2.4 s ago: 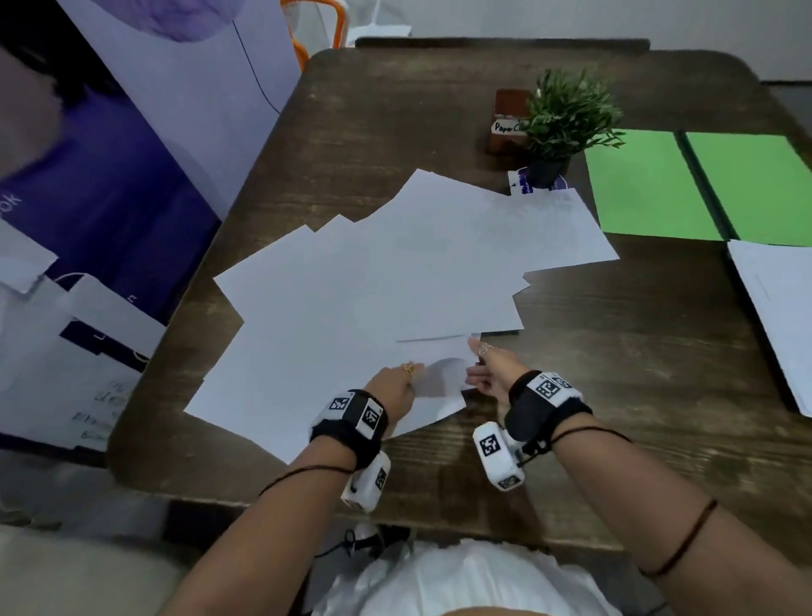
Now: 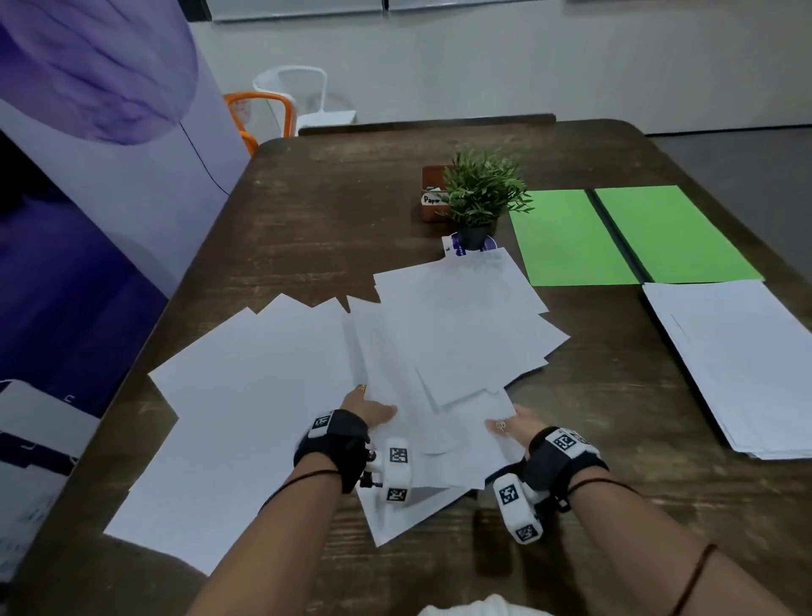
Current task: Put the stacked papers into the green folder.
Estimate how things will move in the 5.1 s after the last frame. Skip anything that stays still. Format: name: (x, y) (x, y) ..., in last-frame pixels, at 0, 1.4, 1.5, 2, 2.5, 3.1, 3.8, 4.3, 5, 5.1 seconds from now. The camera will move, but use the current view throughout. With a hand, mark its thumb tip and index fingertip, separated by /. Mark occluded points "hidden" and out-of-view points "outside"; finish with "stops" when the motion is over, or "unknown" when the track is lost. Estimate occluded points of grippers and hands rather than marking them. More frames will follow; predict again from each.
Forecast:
bunch of white paper sheets: (438, 381) (419, 358) (423, 358) (418, 277) (432, 248) (452, 269) (456, 278) (465, 278) (675, 329) (722, 341)
left hand: (400, 403)/(367, 390) (390, 368)/(365, 356) (386, 369)/(372, 357) (383, 317)/(373, 299) (385, 272)/(373, 256) (404, 243)/(375, 226) (397, 276)/(385, 267) (410, 295)/(397, 289) (616, 308)/(588, 281) (656, 321)/(631, 307)
right hand: (484, 427)/(489, 420) (476, 346)/(496, 320) (472, 357)/(492, 341) (477, 310)/(484, 290) (490, 275)/(492, 256) (489, 267)/(499, 240) (486, 292)/(492, 275) (507, 299)/(513, 276) (771, 345)/(766, 321) outside/(809, 322)

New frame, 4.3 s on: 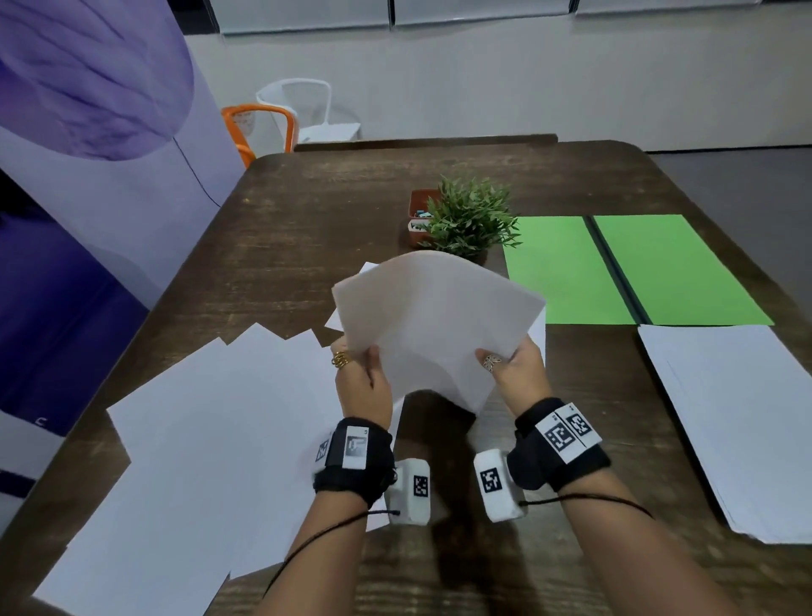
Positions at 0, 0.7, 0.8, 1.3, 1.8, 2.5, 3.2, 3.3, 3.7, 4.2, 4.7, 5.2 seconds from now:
bunch of white paper sheets: (434, 328) (668, 388) (722, 403) (759, 421) hidden hidden hidden hidden hidden hidden hidden hidden
bunch of white paper sheets: (537, 330) (537, 330) (537, 330) (537, 330) (490, 317) (411, 353) (406, 362) (405, 366) (446, 337) (616, 305) (603, 384) (647, 303)
left hand: (372, 346)/(359, 338) (603, 361)/(575, 328) (649, 376)/(622, 356) (685, 395)/(632, 340) (412, 449)/(352, 403) (392, 468)/(343, 424) (393, 467)/(343, 423) (394, 467)/(344, 423) (414, 396)/(370, 374) (523, 296)/(507, 260) (501, 372)/(504, 349) (540, 322)/(511, 299)
right hand: (479, 353)/(488, 325) (776, 414)/(771, 384) outside (788, 411)/(807, 383) (486, 382)/(493, 350) (457, 371)/(488, 328) (453, 360)/(475, 343) (453, 350)/(470, 341) (520, 351)/(518, 333) (640, 309)/(649, 281) (637, 402)/(626, 381) (639, 353)/(666, 325)

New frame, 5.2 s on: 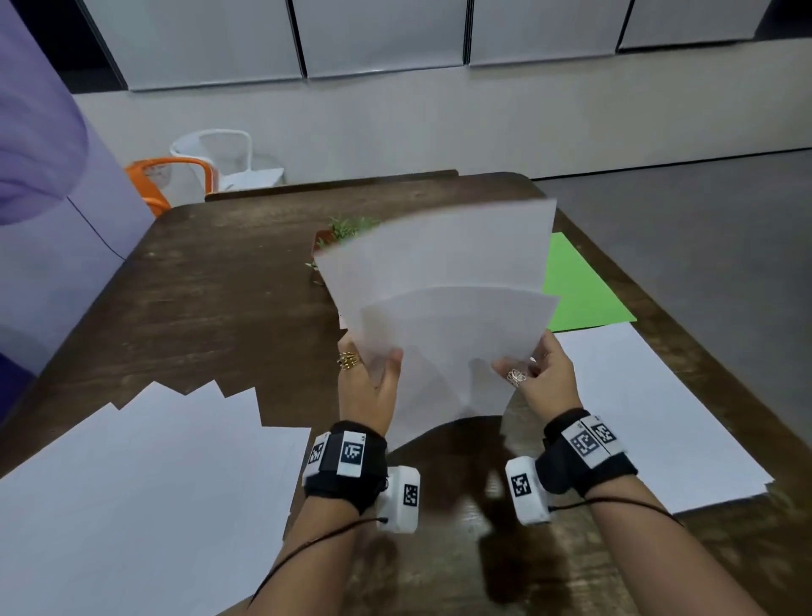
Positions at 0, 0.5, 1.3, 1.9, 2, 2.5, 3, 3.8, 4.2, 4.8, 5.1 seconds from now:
bunch of white paper sheets: (444, 324) (468, 359) (583, 385) (666, 402) (666, 402) hidden hidden hidden hidden hidden hidden
bunch of white paper sheets: (171, 489) (171, 489) (171, 489) (171, 489) (171, 489) (171, 489) (171, 489) (212, 480) (237, 467) (223, 495) (214, 502)
left hand: (396, 348)/(367, 330) (411, 353)/(383, 330) (522, 356)/(519, 348) (565, 398)/(531, 349) (531, 403)/(499, 353) (287, 581)/(233, 502) outside/(202, 533) (206, 611)/(186, 530) (183, 594)/(149, 562) (110, 586)/(70, 610) (115, 557)/(81, 572)
right hand: (491, 364)/(510, 336) (489, 368)/(520, 332) (631, 354)/(627, 320) (616, 389)/(622, 350) (580, 394)/(578, 358) (354, 492)/(359, 447) (270, 496)/(304, 455) (271, 483)/(310, 437) (302, 486)/(330, 451) (275, 534)/(285, 518) (255, 563)/(281, 510)

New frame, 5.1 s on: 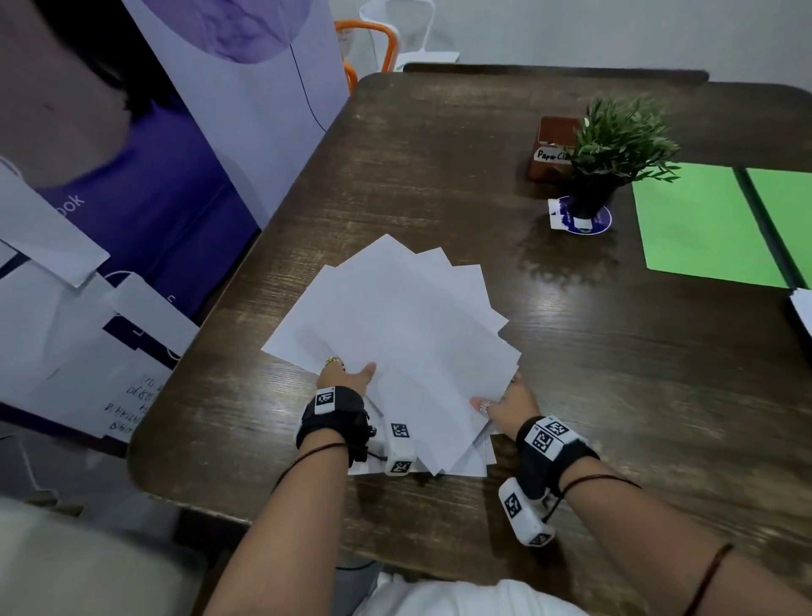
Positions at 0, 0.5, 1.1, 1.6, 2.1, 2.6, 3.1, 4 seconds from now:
bunch of white paper sheets: (412, 349) (474, 253) (655, 225) (724, 277) (780, 282) outside outside hidden
bunch of white paper sheets: hidden (347, 333) (347, 333) (347, 333) (347, 333) (347, 333) (347, 333) (387, 341)
left hand: (371, 358)/(337, 361) (416, 295)/(407, 310) (609, 243)/(567, 235) (661, 253)/(638, 236) (710, 283)/(689, 267) outside (667, 354)/(636, 310) (442, 401)/(417, 354)
right hand: (472, 405)/(491, 373) (527, 283)/(573, 245) (705, 280)/(734, 251) (779, 292)/outside outside outside (766, 369)/(754, 346) (464, 318)/(486, 312)

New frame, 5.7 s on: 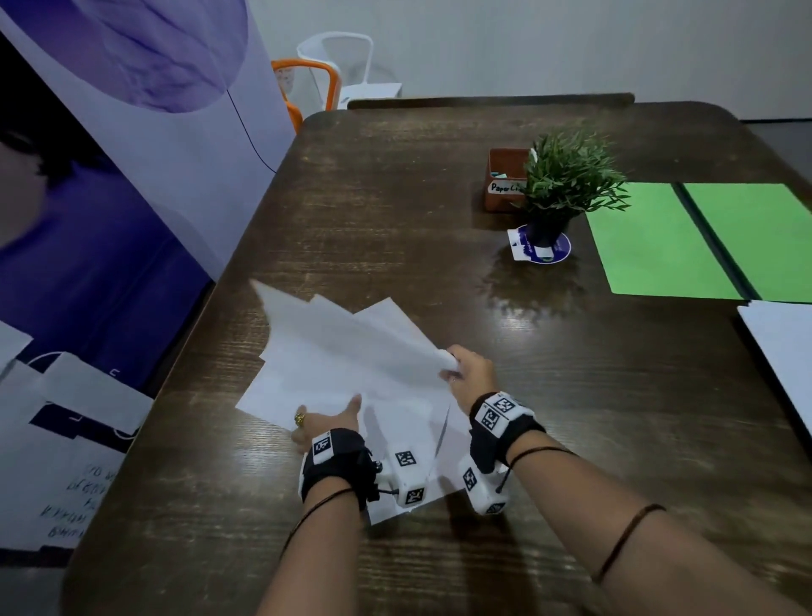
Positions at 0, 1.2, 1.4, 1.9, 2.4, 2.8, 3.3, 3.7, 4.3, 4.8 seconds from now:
thick stack of white paper: (784, 349) (784, 349) (784, 349) (784, 349) (784, 349) (784, 349) (784, 349) (784, 349) outside outside
bunch of white paper sheets: (355, 381) (444, 292) (460, 260) (467, 311) (483, 312) (659, 327) outside outside hidden hidden
left hand: (358, 397)/(307, 415) (397, 299)/(385, 293) (409, 274)/(384, 266) (402, 296)/(361, 276) (415, 340)/(388, 325) (574, 328)/(553, 309) outside/(808, 378) outside outside outside
right hand: (449, 373)/(438, 366) (487, 305)/(500, 274) (489, 289)/(508, 252) (507, 296)/(531, 260) (549, 334)/(555, 283) (739, 372)/(739, 378) outside outside outside outside

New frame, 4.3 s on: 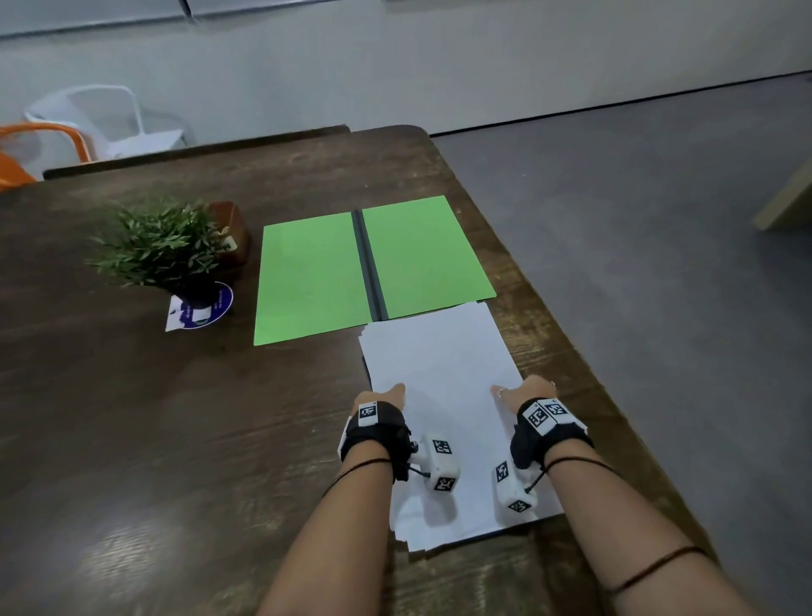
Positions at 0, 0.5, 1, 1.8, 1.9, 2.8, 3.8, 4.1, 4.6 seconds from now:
thick stack of white paper: (454, 413) (447, 412) (452, 410) (454, 405) (456, 404) (393, 340) (351, 331) (353, 320) (348, 346)
left hand: (400, 387)/(392, 407) (412, 390)/(404, 403) (405, 385)/(400, 399) (417, 378)/(407, 387) (414, 372)/(395, 379) (334, 361)/(324, 348) (296, 345)/(278, 332) (293, 340)/(271, 337) (280, 345)/(252, 319)
right hand: (497, 388)/(518, 400) (486, 386)/(522, 395) (490, 389)/(521, 397) (489, 390)/(530, 384) (490, 390)/(527, 385) (442, 350)/(488, 311) (415, 329)/(431, 308) (412, 312)/(430, 289) (402, 346)/(424, 291)

